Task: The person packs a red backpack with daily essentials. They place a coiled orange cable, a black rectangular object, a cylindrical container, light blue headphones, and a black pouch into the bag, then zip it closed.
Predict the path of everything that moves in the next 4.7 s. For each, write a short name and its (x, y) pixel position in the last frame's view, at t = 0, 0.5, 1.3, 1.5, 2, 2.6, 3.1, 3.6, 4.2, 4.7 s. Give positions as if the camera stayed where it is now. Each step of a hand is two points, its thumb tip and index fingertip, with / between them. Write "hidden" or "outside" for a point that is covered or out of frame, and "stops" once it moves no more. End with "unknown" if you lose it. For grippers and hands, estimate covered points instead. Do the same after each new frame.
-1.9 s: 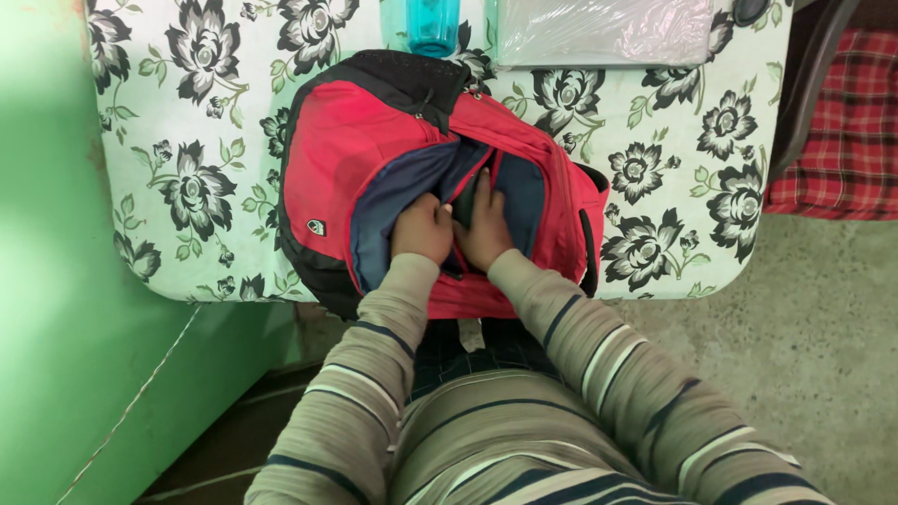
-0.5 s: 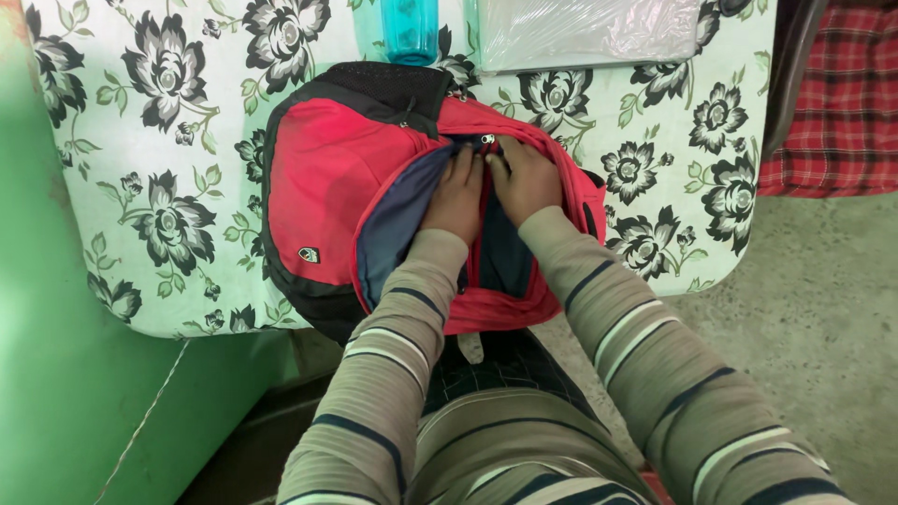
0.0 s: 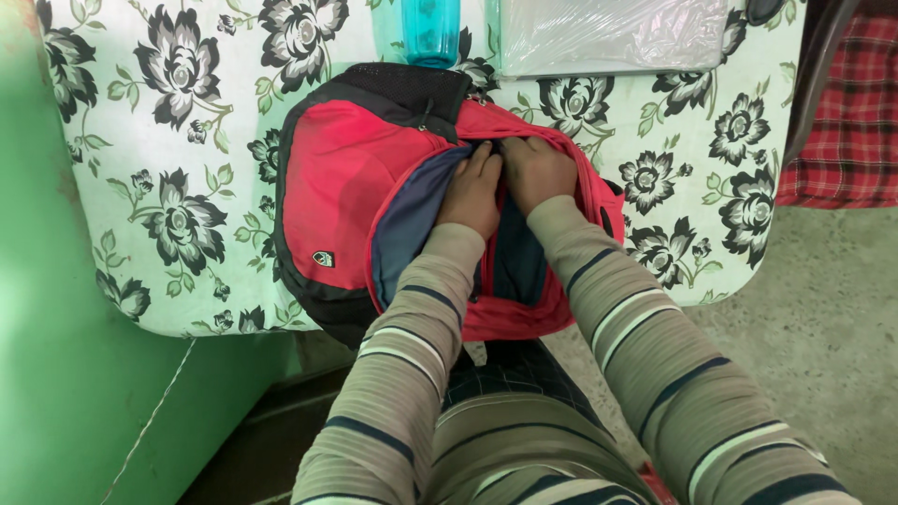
left hand: (486, 193)/(499, 161) (490, 179)/(496, 158) (514, 137)/(512, 134) (508, 127)/(507, 131) (503, 110)/(501, 109) (499, 105)/(497, 101) (498, 104)/(498, 102) (519, 122)/(515, 84) (467, 289)/(443, 283) (494, 301)/(488, 289)
right hand: (506, 153)/(505, 146) (507, 159)/(501, 143) (518, 174)/(525, 155) (521, 172)/(526, 167) (506, 234)/(511, 230) (505, 287)/(507, 285) (518, 313)/(512, 307) (511, 300)/(511, 281) (521, 285)/(532, 253) (545, 290)/(544, 275)

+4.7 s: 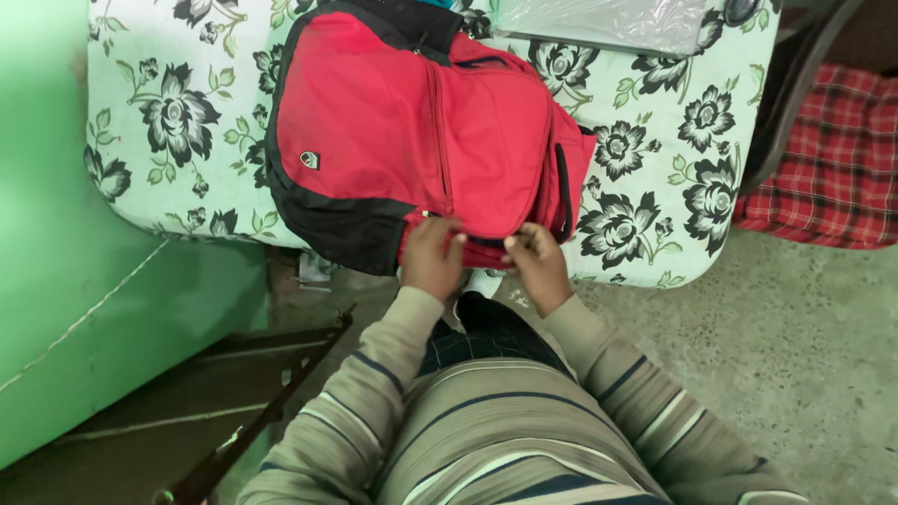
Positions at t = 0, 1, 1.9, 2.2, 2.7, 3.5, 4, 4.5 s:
red and black backpack: (421, 137) (434, 152) (435, 148) (434, 146) (435, 147) (431, 146) (437, 147) (441, 151)
left hand: (462, 238)/(458, 224) (443, 235)/(434, 219) (445, 239)/(447, 220) (440, 241)/(440, 221) (438, 235)/(435, 216) (431, 232)/(429, 230) (430, 232)/(426, 231) (438, 238)/(433, 232)
right hand: (511, 243)/(513, 232) (542, 234)/(545, 242) (469, 241)/(482, 229) (462, 243)/(472, 223) (455, 232)/(459, 218) (456, 247)/(461, 250) (499, 261)/(505, 256) (554, 248)/(557, 242)

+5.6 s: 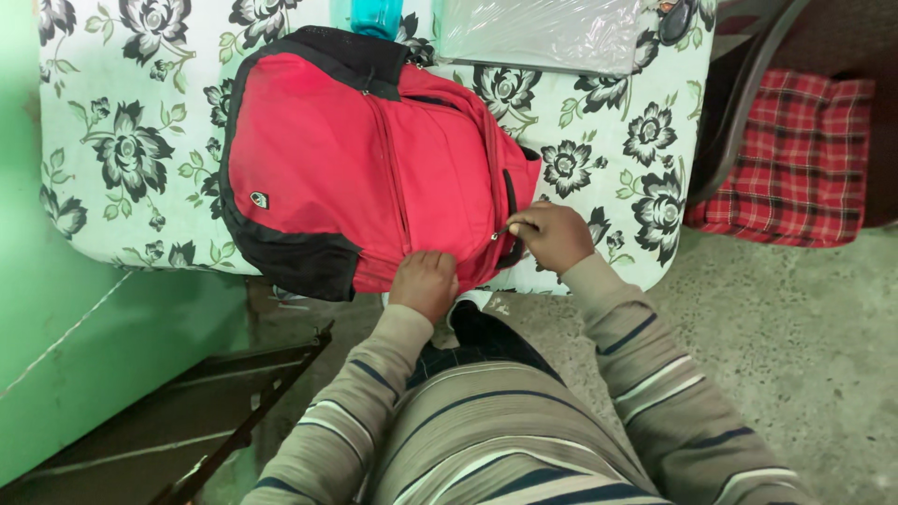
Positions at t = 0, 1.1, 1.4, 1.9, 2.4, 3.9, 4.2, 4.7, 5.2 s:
red and black backpack: (375, 166) (359, 151) (359, 149) (364, 144) (362, 132) (351, 121) (356, 126) (356, 126) (362, 144)
left hand: (452, 274)/(446, 270) (508, 191)/(487, 196) (505, 187)/(489, 198) (500, 204)/(488, 211) (501, 198)/(489, 209) (480, 120)/(472, 139) (479, 133)/(470, 152) (479, 142)/(471, 158) (461, 137)/(450, 159)
right hand: (513, 230)/(510, 224) (506, 164)/(500, 156) (510, 153)/(500, 147) (508, 90)/(504, 91) (476, 63)/(471, 65) (446, 52)/(438, 48) (434, 60)/(427, 59) (412, 54)/(410, 52) (535, 198)/(560, 175)

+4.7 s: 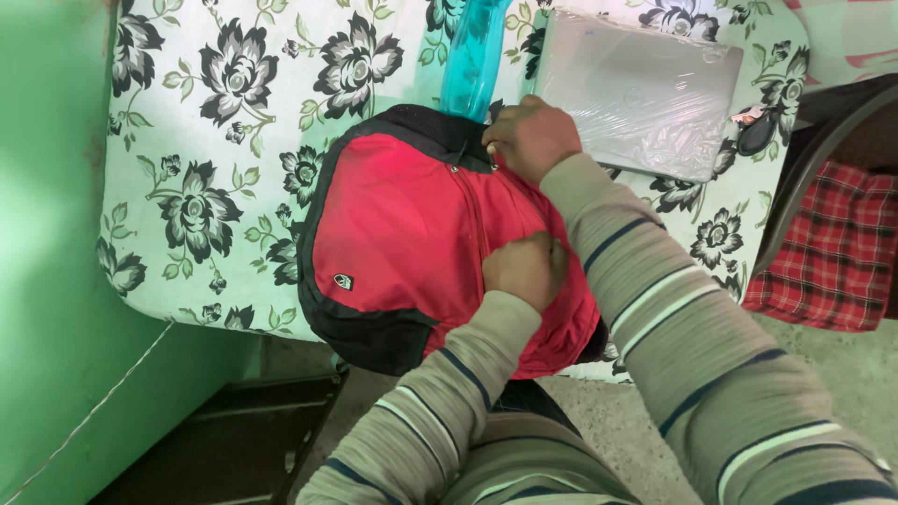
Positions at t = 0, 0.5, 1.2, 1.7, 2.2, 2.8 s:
red and black backpack: (449, 241) (454, 260) (461, 290) (464, 276) (449, 279) (449, 279)
left hand: (557, 244)/(544, 255) (538, 236)/(523, 253) (575, 328)/(536, 310) (541, 325)/(519, 311) (495, 261)/(485, 260) (481, 230)/(474, 226)
right hand: (494, 149)/(492, 145) (598, 289)/(622, 263) (554, 358)/(555, 334) (583, 316)/(594, 314) (568, 182)/(570, 139) (524, 107)/(485, 85)

